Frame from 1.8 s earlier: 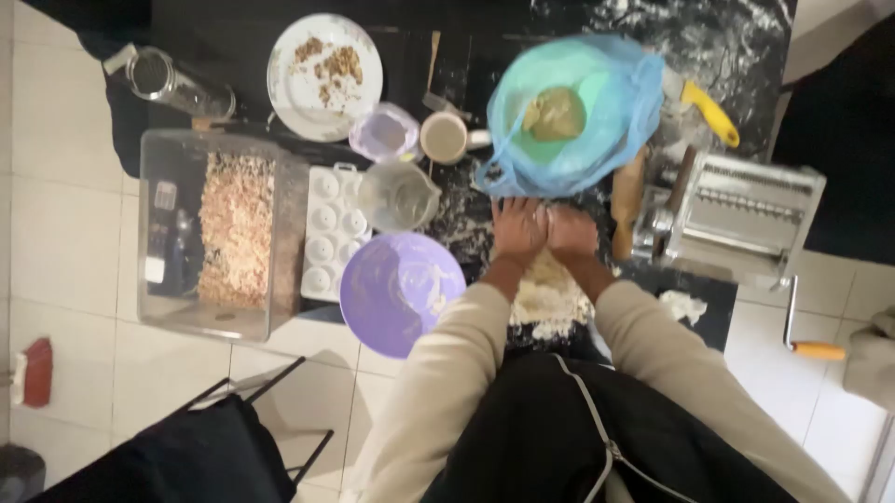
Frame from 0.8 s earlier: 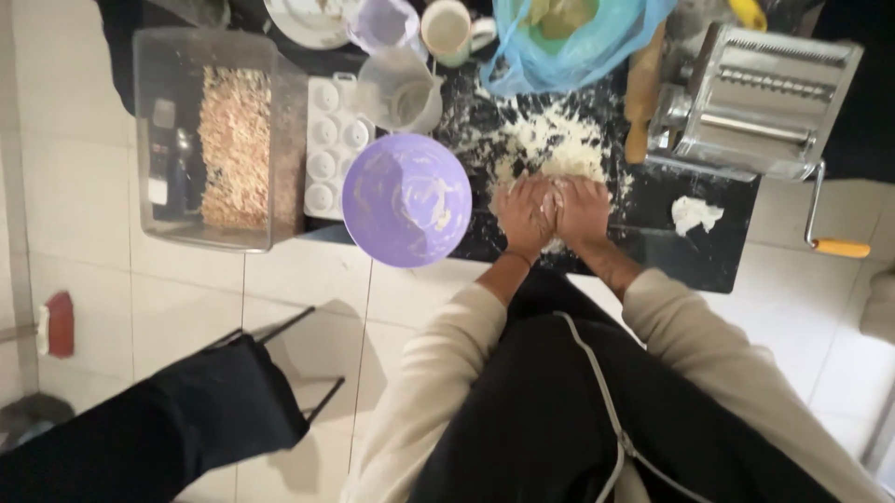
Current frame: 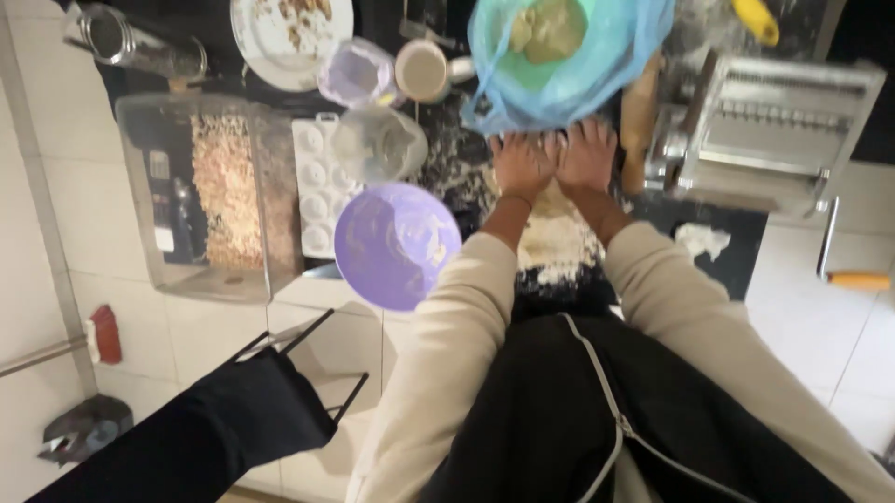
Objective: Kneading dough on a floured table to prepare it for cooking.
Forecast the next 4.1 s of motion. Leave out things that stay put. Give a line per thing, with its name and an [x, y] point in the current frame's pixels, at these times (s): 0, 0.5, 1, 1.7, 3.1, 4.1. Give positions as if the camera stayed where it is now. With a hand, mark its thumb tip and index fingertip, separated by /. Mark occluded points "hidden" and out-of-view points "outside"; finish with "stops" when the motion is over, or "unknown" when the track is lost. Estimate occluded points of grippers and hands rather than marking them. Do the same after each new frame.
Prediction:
pale yellow crumbly dough: [551, 210] [560, 206] [547, 226] [567, 191] [558, 202] [552, 180]
left hand: [551, 136]/[538, 121] [559, 157]/[544, 166] [560, 228]/[556, 204] [557, 177]/[552, 151] [563, 177]/[553, 160] [507, 157]/[523, 159]
right hand: [551, 138]/[567, 131] [574, 171]/[576, 167] [562, 224]/[567, 207] [611, 180]/[614, 175] [555, 205]/[563, 204] [537, 210]/[566, 179]

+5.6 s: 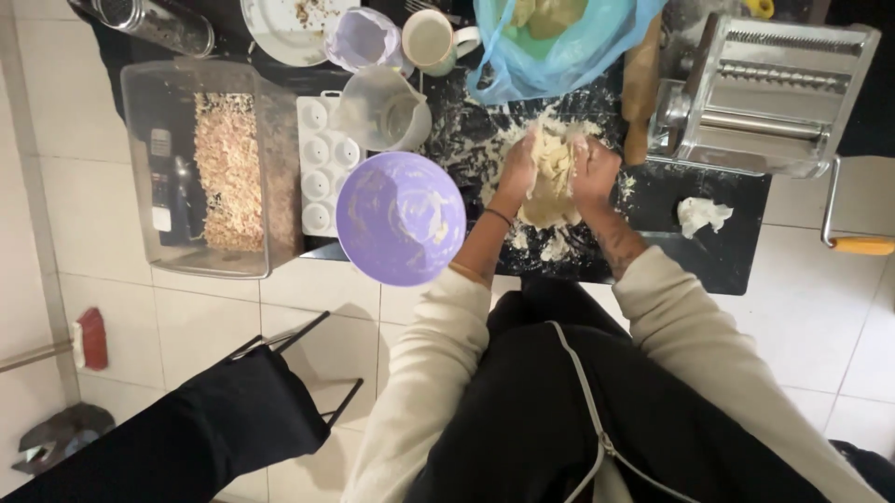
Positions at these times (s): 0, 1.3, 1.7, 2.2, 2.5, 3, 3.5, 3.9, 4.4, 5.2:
pale yellow crumbly dough: [551, 175] [534, 170] [536, 176] [543, 175] [543, 172] [545, 177] [547, 161] [537, 182] [542, 184] [533, 154]
left hand: [530, 137]/[537, 118] [518, 147]/[513, 127] [512, 121]/[519, 108] [536, 158]/[539, 143] [536, 139]/[540, 130] [532, 116]/[528, 112] [557, 103]/[554, 116] [567, 151]/[558, 149] [551, 144]/[539, 122] [591, 106]/[593, 100]
right hand: [578, 134]/[583, 144] [537, 138]/[542, 141] [539, 144]/[539, 153] [540, 158]/[546, 152] [536, 148]/[548, 148] [544, 119]/[552, 128] [567, 110]/[565, 130] [578, 130]/[570, 127] [567, 140]/[570, 137] [596, 129]/[580, 147]

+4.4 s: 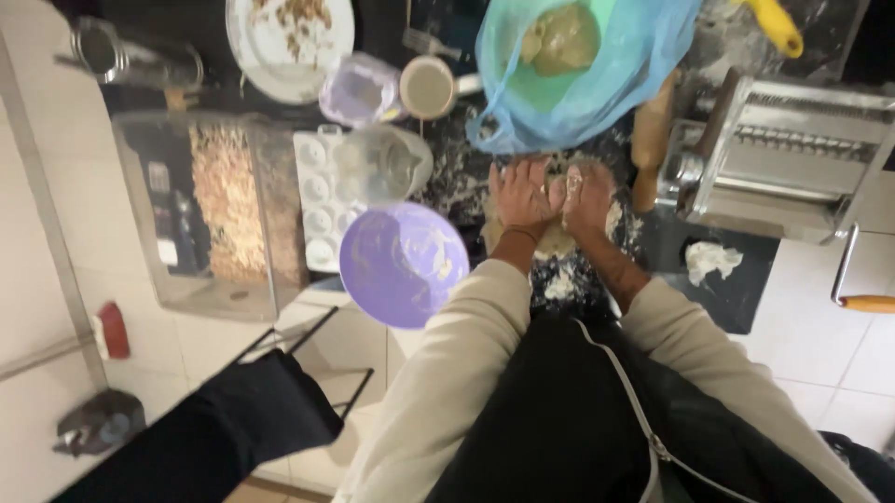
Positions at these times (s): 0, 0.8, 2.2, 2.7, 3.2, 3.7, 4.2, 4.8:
pale yellow crumbly dough: [545, 217] [537, 182] [520, 181] [524, 183] [517, 188] [538, 186] [543, 215] [560, 226]
left hand: [556, 180]/[544, 156] [598, 139]/[601, 129] [598, 173]/[587, 153] [508, 197]/[489, 182] [489, 187]/[481, 178] [514, 170]/[492, 166] [532, 203]/[513, 183] [553, 186]/[554, 176]
right hand: [572, 172]/[575, 164] [602, 159]/[585, 175] [575, 213]/[566, 210] [595, 221]/[596, 209] [544, 222]/[548, 214] [572, 209]/[580, 187] [518, 145]/[528, 144] [578, 175]/[575, 179]

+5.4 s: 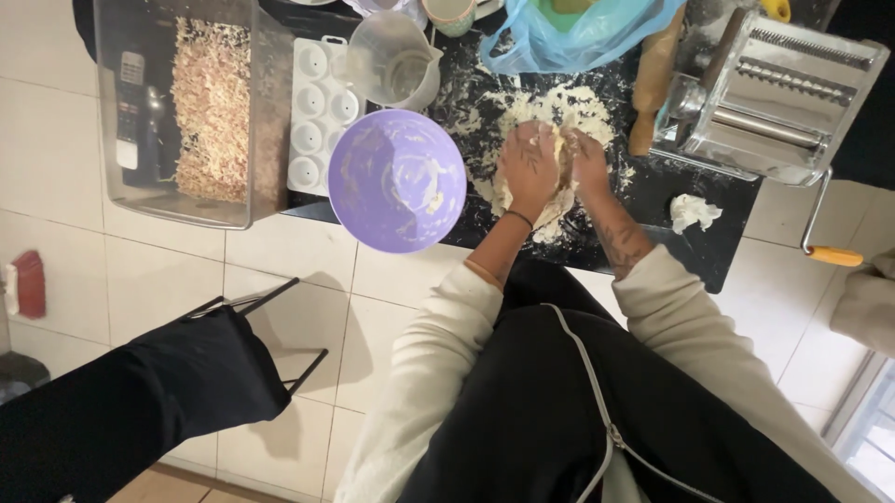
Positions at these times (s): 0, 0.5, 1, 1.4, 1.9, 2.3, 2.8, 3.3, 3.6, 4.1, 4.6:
pale yellow crumbly dough: [548, 175] [542, 183] [528, 181] [552, 153] [542, 169] [547, 184] [532, 192] [532, 183] [527, 192] [542, 179] [535, 166]
left hand: [552, 130]/[545, 125] [566, 162]/[564, 138] [571, 169]/[568, 132] [541, 118]/[542, 96] [505, 139]/[509, 117] [585, 135]/[571, 153] [507, 162]/[517, 152] [556, 182]/[550, 158] [565, 179]/[562, 156] [518, 135]/[515, 129] [539, 176]/[498, 145]
right hand: [573, 140]/[563, 132] [590, 132]/[581, 129] [582, 145]/[576, 149] [590, 126]/[585, 129] [567, 149]/[564, 143] [591, 158]/[581, 167] [531, 175]/[538, 169] [537, 176]/[542, 172] [537, 160]/[541, 152] [563, 139]/[567, 141] [541, 179]/[577, 144]

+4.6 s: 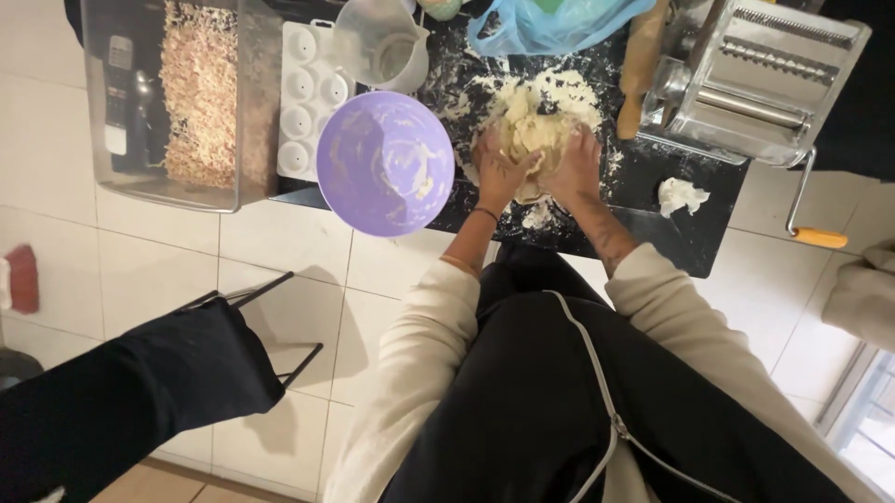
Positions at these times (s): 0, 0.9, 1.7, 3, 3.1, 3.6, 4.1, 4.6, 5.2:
pale yellow crumbly dough: [534, 145] [552, 143] [553, 145] [518, 164] [510, 175] [534, 179] [522, 167] stops
clear plastic measuring jug: [380, 46] [380, 46] [380, 46] [380, 46] [380, 46] [380, 46] [395, 75] [425, 71] [430, 66]
left hand: [538, 155]/[496, 124] [541, 147]/[521, 115] [535, 128]/[512, 108] [503, 162]/[492, 150] [508, 167]/[507, 159] [512, 174]/[521, 170] [512, 183]/[517, 190] [512, 185]/[518, 189] [507, 172]/[517, 176]
right hand: [540, 158]/[577, 121] [574, 137]/[583, 117] [564, 171]/[589, 110] [536, 163]/[531, 141] [524, 145]/[524, 119] [465, 132]/[454, 104] [429, 101]/[430, 94] [486, 78]/[467, 69] [484, 75]/[469, 52]

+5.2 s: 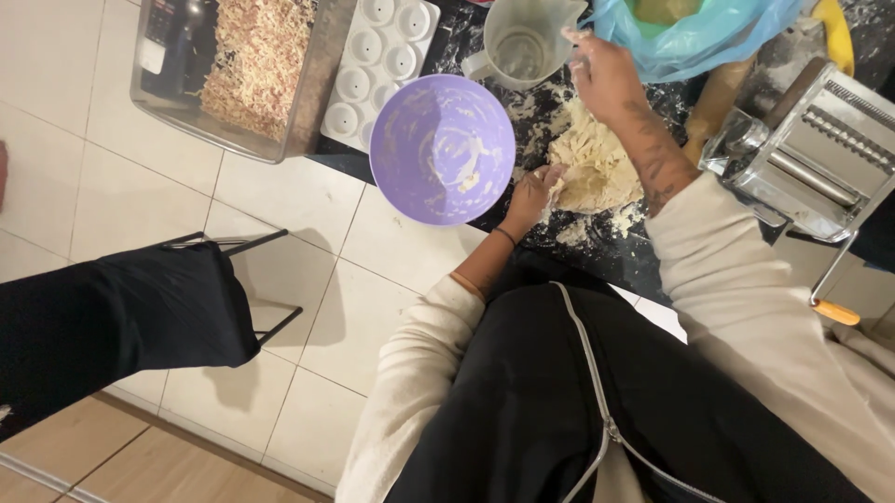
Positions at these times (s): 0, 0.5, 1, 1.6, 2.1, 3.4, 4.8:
pale yellow crumbly dough: [597, 162] [597, 162] [597, 162] [597, 162] [597, 162] [626, 146] [606, 143]
clear plastic measuring jug: [529, 38] [533, 33] [527, 33] [547, 33] [571, 40] [671, 197] [685, 171]
left hand: [558, 167]/[564, 175] [549, 172]/[552, 179] [554, 185]/[557, 188] [542, 174]/[551, 176] [540, 163]/[548, 172] [586, 145]/[588, 136] [560, 148]/[560, 138]
right hand: [577, 61]/[568, 35] [506, 96]/[498, 78] [456, 110]/[475, 65] [479, 94]/[498, 85] [586, 92]/[588, 83] [683, 220]/[697, 207] [746, 208]/[749, 211]

